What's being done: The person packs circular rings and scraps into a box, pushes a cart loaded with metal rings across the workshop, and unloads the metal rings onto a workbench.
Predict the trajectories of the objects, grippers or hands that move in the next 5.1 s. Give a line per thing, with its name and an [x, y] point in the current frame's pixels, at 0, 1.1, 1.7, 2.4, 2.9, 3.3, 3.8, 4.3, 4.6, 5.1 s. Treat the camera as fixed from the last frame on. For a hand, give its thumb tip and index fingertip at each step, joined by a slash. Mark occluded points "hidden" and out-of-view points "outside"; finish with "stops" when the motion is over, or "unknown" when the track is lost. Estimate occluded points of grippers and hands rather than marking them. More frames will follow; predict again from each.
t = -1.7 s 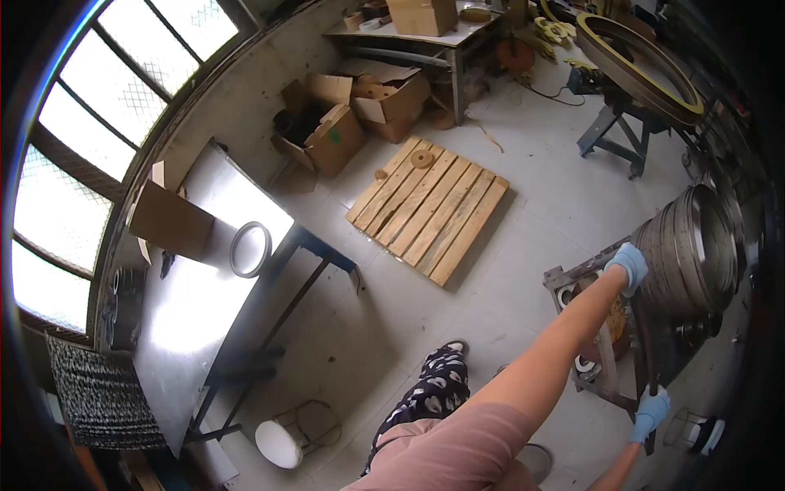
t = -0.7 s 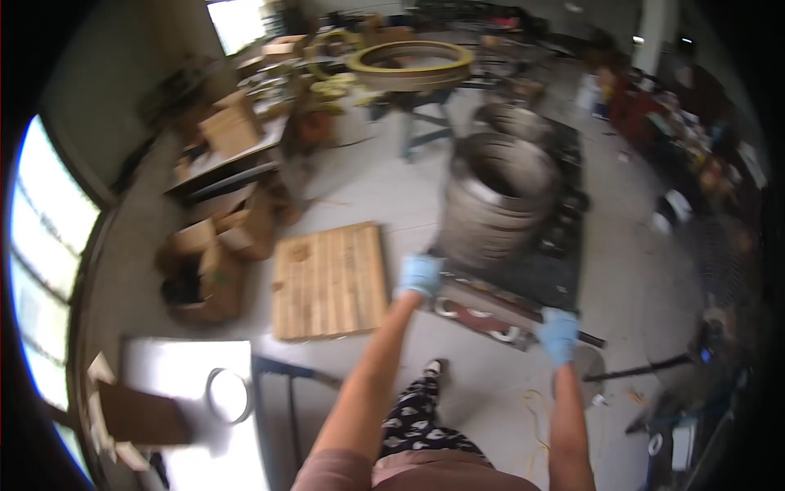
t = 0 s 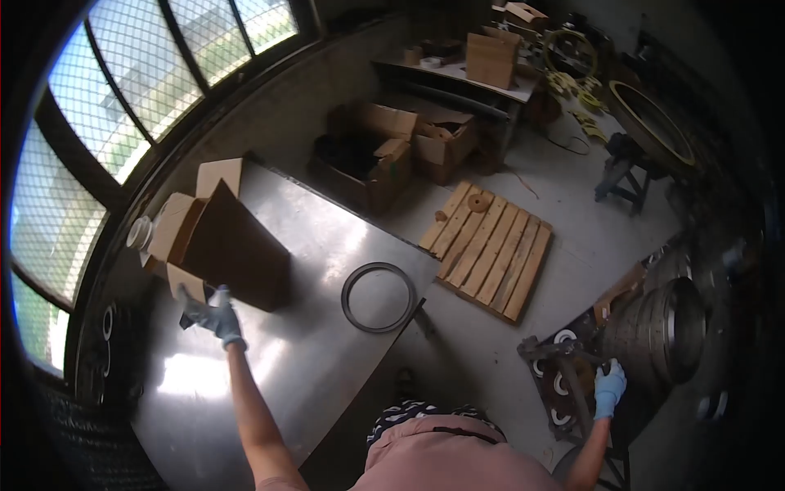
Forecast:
dark metal push cart: [619, 338] [650, 295] [656, 283] [653, 281] [653, 288] [668, 312] [675, 381] [655, 417] [647, 427] [642, 446]
open cardboard box of scraps: [223, 245] [461, 160] [460, 210] stops
left hand: [219, 288]/[181, 286] [455, 114]/[453, 112] [476, 181]/[470, 180] [474, 259]/[471, 264] [487, 254]/[487, 257] [500, 290]/[498, 291] [577, 398]/[589, 394] [577, 399]/[579, 397] [561, 428]/[556, 425] [527, 465]/[519, 463]
right hand: [602, 370]/[611, 363] [578, 377]/[582, 384] [589, 372]/[589, 379] [588, 378]/[587, 384] [593, 384]/[589, 389] [597, 376]/[591, 383] [595, 432]/[600, 428] [589, 454]/[591, 452] [565, 472]/[574, 469] outside

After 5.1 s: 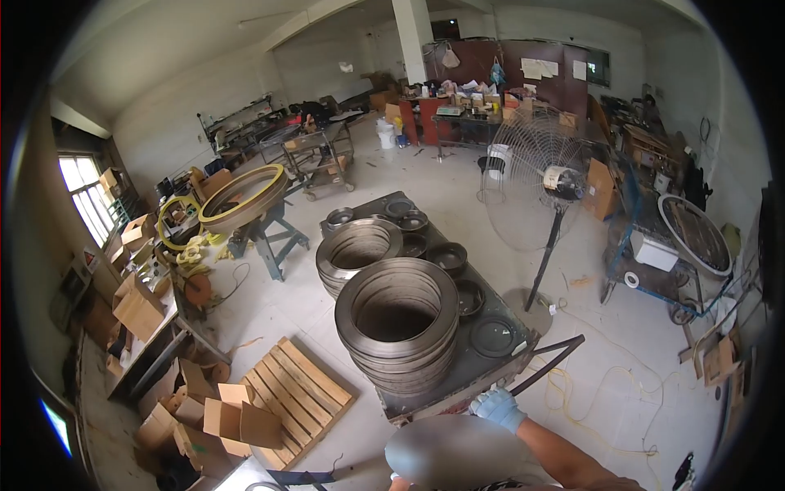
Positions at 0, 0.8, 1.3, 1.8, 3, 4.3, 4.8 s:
dark metal push cart: [429, 307] [458, 336] [445, 315] stops
bunch of metal rings: [396, 309] [396, 309] [479, 351] [468, 363] [435, 403] outside outside
left hand: [416, 433]/[412, 440] [496, 483]/[495, 474] [423, 380]/[426, 379] [415, 369]/[421, 373] [383, 442]/[376, 439] outside outside
right hand: [477, 420]/[479, 409] [554, 443]/[554, 432] [479, 425]/[484, 395] [448, 417]/[448, 407] [466, 372]/[469, 343] outside outside

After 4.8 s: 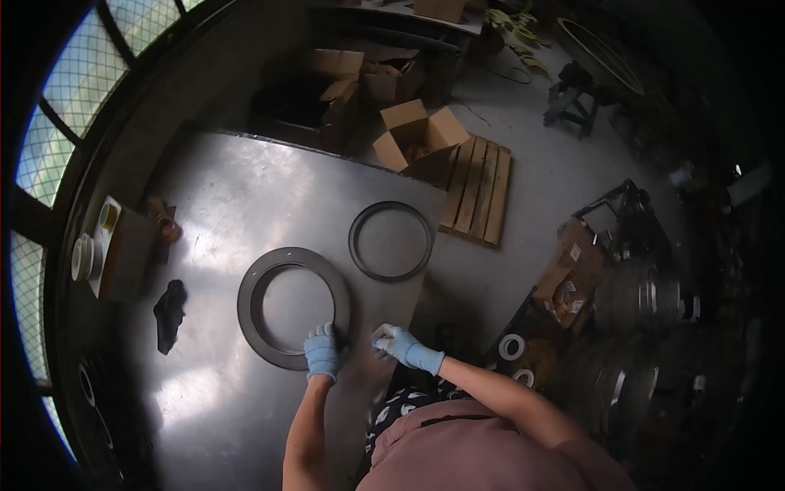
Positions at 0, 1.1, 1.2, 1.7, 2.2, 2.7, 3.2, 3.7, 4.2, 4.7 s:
bunch of metal rings: [293, 307] hidden hidden hidden hidden [269, 290] [269, 290] [269, 290] hidden hidden
bunch of metal rings: [632, 399] [645, 390] [640, 388] [629, 386] [615, 380] [608, 366] [452, 332] [278, 295] [265, 286] [269, 268]
left hand: [347, 346]/[330, 328] [615, 374]/[618, 379] [612, 370]/[615, 375] [624, 349]/[599, 336] [608, 332]/[588, 335] [580, 314]/[583, 331] [357, 330]/[366, 330] [217, 321]/[235, 326] [156, 318]/[175, 334] [341, 320]/[355, 319]
right hand: [374, 344]/[376, 342] [639, 407]/[647, 406] [636, 410]/[644, 409] [633, 402]/[643, 403] [627, 398]/[636, 394] [628, 390]/[639, 375] [504, 328]/[507, 300] [291, 265]/[301, 242] [278, 255]/[287, 231] [273, 246]/[269, 213]

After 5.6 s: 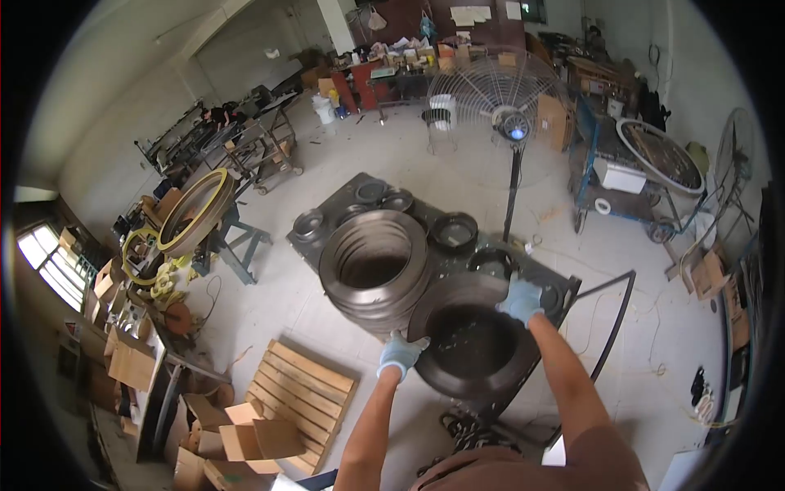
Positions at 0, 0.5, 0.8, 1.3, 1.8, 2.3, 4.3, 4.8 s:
bunch of metal rings: [472, 335] [468, 337] [463, 341] [452, 348] [457, 360] [457, 368] outside outside
left hand: [427, 342]/[392, 332] [420, 338]/[399, 329] [420, 343]/[394, 336] [412, 361]/[385, 360] [396, 378]/[409, 381] [390, 392]/[413, 385] outside [410, 398]/[396, 391]
right hand: [500, 306]/[513, 279] [501, 308]/[509, 288] [494, 307]/[499, 288] [479, 313]/[482, 288] [475, 323]/[477, 291] [484, 334]/[484, 321] outside [473, 351]/[477, 332]

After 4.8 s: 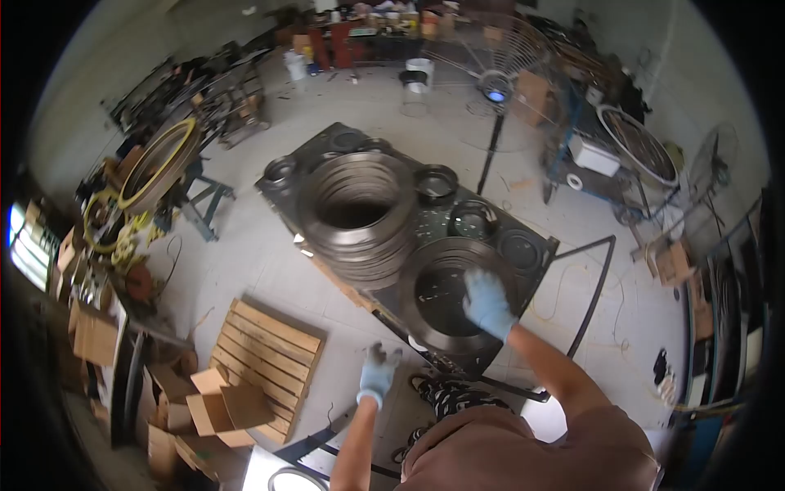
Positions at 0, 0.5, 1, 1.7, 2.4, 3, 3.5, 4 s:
bunch of metal rings: [456, 295] [458, 294] [456, 302] [442, 328] [394, 377] outside outside outside
left hand: [397, 350]/[380, 344] [421, 294]/[395, 282] [417, 305]/[391, 304] [407, 351]/[382, 362] [351, 419]/[360, 409] outside unknown
right hand: [466, 297]/[470, 277] [492, 263]/[495, 252] [485, 265]/[486, 252] [456, 280]/[453, 263] [420, 331]/[406, 312] outside outside unknown

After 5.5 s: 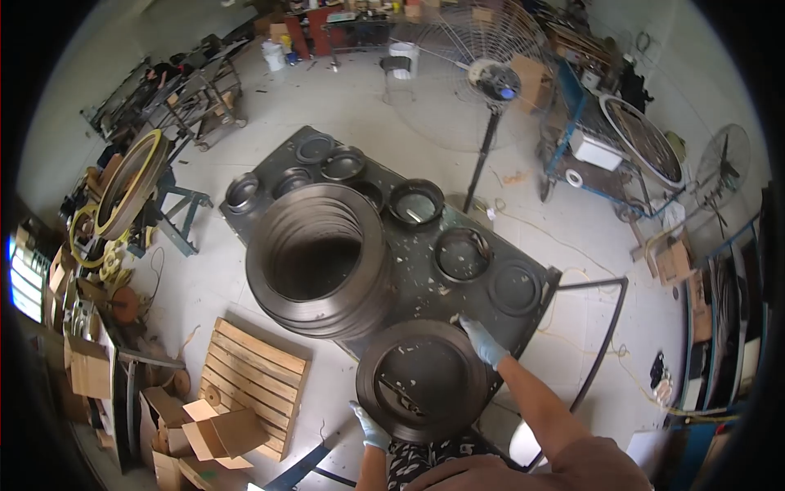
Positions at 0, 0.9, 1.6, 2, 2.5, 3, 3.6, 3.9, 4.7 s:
bunch of metal rings: [421, 379] [386, 386] [386, 398] [392, 406] outside outside outside outside hidden
left hand: [350, 402]/[369, 387] [329, 389]/[343, 400] [335, 406]/[354, 412] [340, 413]/[357, 409] outside outside outside outside [338, 446]/[328, 431]
right hand: [454, 324]/[456, 320] [456, 330]/[451, 338] [445, 328]/[436, 332] [425, 332]/[413, 341] [366, 430]/[363, 436] outside outside outside [365, 404]/[376, 395]

